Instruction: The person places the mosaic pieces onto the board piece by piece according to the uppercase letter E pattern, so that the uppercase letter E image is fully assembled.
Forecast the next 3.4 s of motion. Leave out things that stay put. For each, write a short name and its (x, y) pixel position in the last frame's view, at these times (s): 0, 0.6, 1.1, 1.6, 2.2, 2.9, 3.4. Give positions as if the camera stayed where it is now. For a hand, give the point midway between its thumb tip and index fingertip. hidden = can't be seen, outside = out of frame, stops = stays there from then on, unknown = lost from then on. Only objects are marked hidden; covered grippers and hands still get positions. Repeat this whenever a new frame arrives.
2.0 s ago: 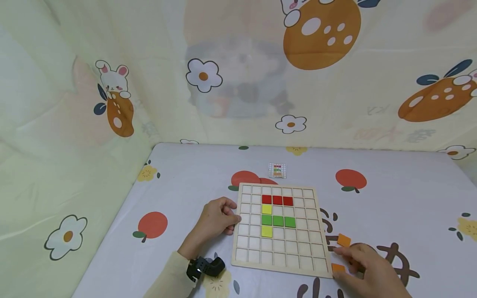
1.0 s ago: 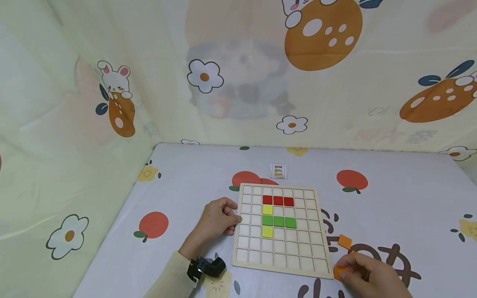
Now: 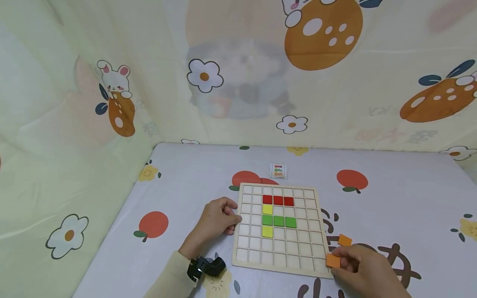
orange square tile: (332, 261) (286, 247) (271, 242) (269, 243) stops
right hand: (335, 260) (292, 247) (278, 243) (276, 244) (274, 245) (274, 243) (305, 234)

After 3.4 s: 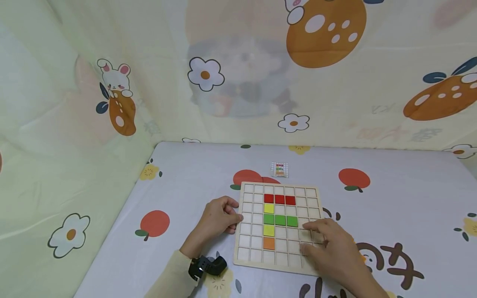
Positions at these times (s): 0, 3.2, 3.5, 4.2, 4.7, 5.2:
orange square tile: hidden (334, 237) (335, 237) (305, 236) (289, 240) (284, 244)
right hand: (307, 234) (338, 235) (339, 235) (311, 237) (295, 240) (291, 243)

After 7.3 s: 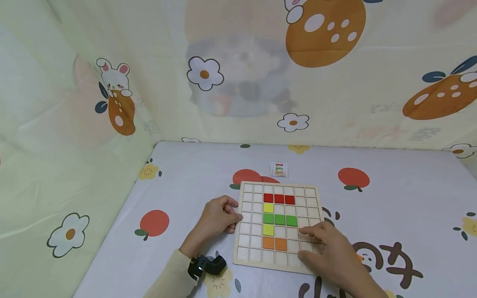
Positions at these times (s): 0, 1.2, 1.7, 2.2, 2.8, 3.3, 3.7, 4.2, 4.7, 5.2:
orange square tile: hidden (355, 258) (344, 255) (338, 253) (315, 245) (297, 243) (294, 244) stops
right hand: (304, 240) (352, 251) (345, 250) (341, 250) (319, 244) (302, 242) (299, 243) stops

